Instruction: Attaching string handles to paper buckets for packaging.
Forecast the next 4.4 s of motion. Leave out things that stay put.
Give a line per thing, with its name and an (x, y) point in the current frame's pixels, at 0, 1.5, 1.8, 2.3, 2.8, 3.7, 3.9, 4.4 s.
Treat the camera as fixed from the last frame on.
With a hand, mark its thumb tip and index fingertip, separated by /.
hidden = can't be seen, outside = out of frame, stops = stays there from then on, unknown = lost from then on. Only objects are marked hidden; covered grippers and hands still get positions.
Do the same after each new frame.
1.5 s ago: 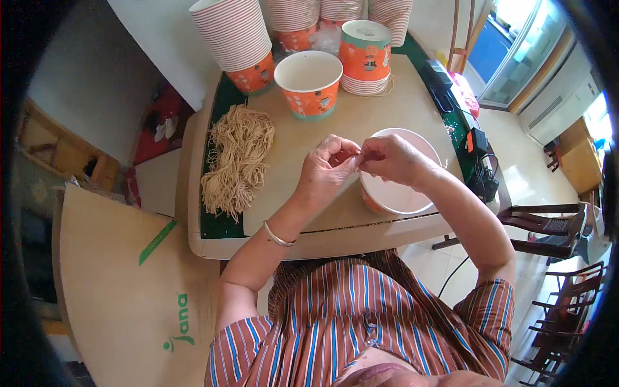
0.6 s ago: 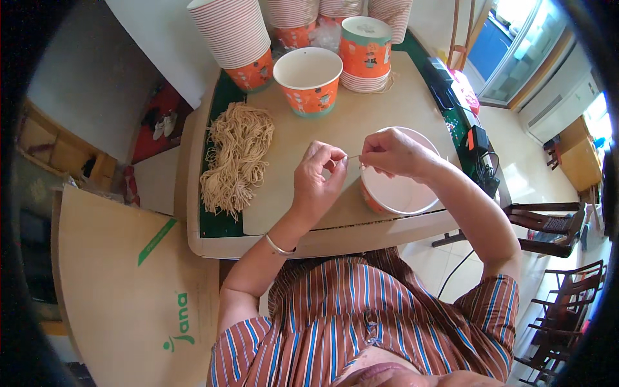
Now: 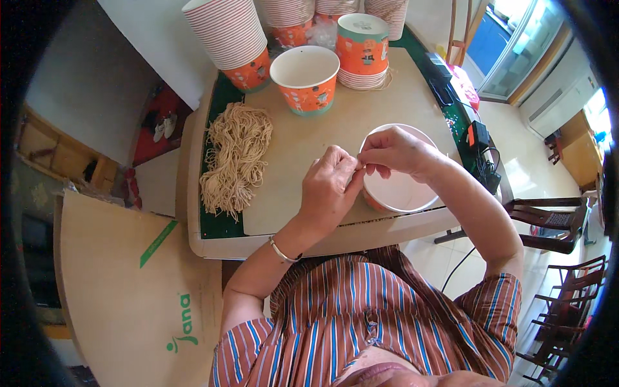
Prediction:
right hand: (363, 160)/(364, 166) (362, 164)/(362, 160) (364, 164)/(364, 153) (374, 163)/(366, 149) (377, 172)/(368, 162) (369, 163)/(366, 160) (368, 163)/(367, 161) (365, 167)/(364, 163)

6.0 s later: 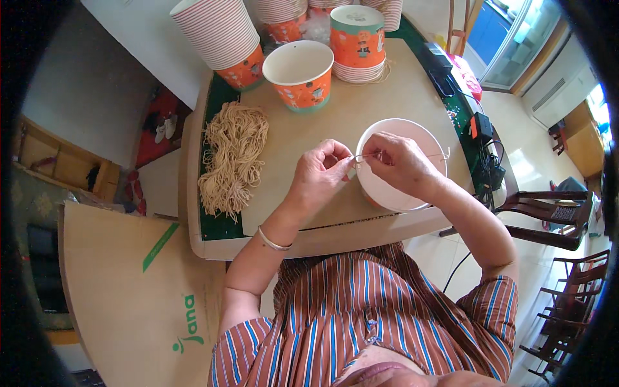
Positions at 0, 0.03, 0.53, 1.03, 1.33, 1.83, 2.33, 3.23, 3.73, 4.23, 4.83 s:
right hand: (369, 161)/(367, 155) (369, 161)/(367, 154) (361, 164)/(363, 159) (365, 162)/(362, 160) (365, 164)/(363, 162) (364, 161)/(365, 157) (361, 166)/(358, 158) (363, 165)/(364, 162) (364, 162)/(364, 158) (364, 161)/(363, 157) (361, 163)/(360, 165)

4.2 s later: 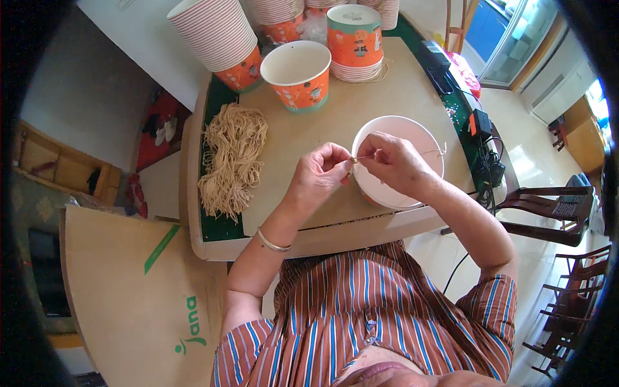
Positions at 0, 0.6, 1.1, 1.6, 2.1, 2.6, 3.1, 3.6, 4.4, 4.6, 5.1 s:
right hand: (362, 160)/(361, 156) (360, 162)/(359, 164) (361, 167)/(358, 149) (367, 173)/(366, 170) (365, 165)/(359, 159) (366, 167)/(360, 159) (362, 165)/(361, 161) (361, 164)/(359, 159) (362, 163)/(364, 157) (360, 163)/(361, 157) (357, 164)/(359, 159)

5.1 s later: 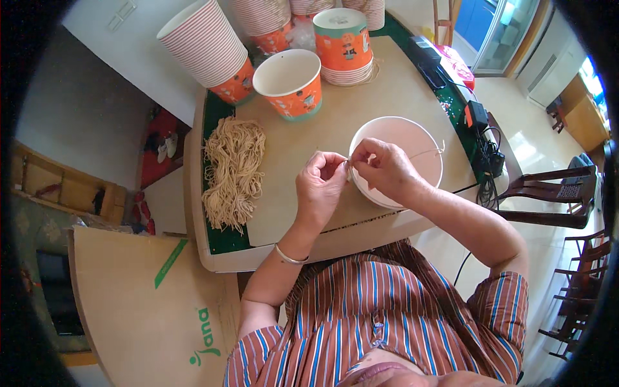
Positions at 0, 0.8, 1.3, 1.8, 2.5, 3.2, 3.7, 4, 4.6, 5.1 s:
right hand: (355, 167)/(356, 162) (353, 166)/(357, 163) (356, 165)/(356, 158) (354, 165)/(350, 167) (356, 170)/(352, 171) (354, 160)/(351, 171) (353, 162)/(351, 175) (353, 165)/(352, 173) (358, 163)/(352, 169) (358, 163)/(352, 167)

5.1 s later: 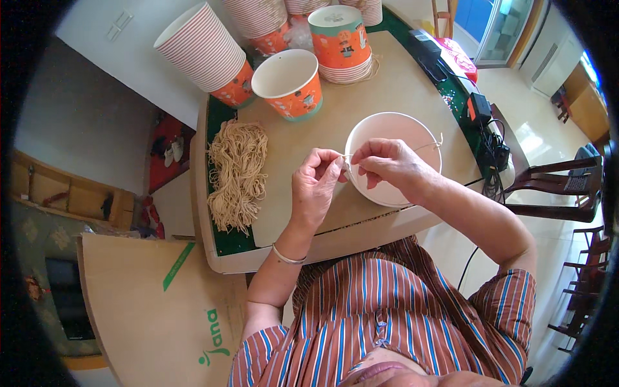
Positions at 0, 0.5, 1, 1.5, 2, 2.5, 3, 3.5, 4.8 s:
left hand: (341, 161)/(342, 158) (345, 164)/(344, 160) (336, 169)/(328, 159) (339, 171)/(338, 166) (329, 172)/(328, 169) (327, 174)/(327, 167) (328, 177)/(328, 151) (329, 185)/(321, 141) (342, 177)/(338, 165)
right hand: (358, 162)/(352, 166) (352, 161)/(349, 166) (350, 161)/(350, 169) (350, 162)/(349, 167) (349, 167)/(348, 169) (350, 167)/(349, 167) (348, 165)/(345, 166) (346, 166)/(342, 165) (347, 174)/(347, 170)

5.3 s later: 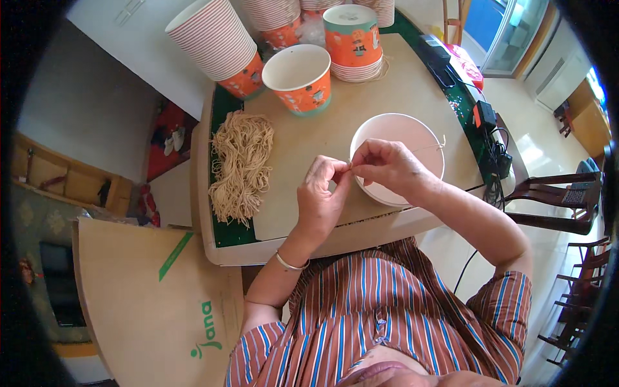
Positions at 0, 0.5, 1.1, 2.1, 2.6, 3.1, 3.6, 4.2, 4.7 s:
right hand: (353, 170)/(354, 168) (356, 168)/(356, 168) (358, 169)/(358, 168) (363, 162)/(360, 158) (358, 161)/(356, 160) stops

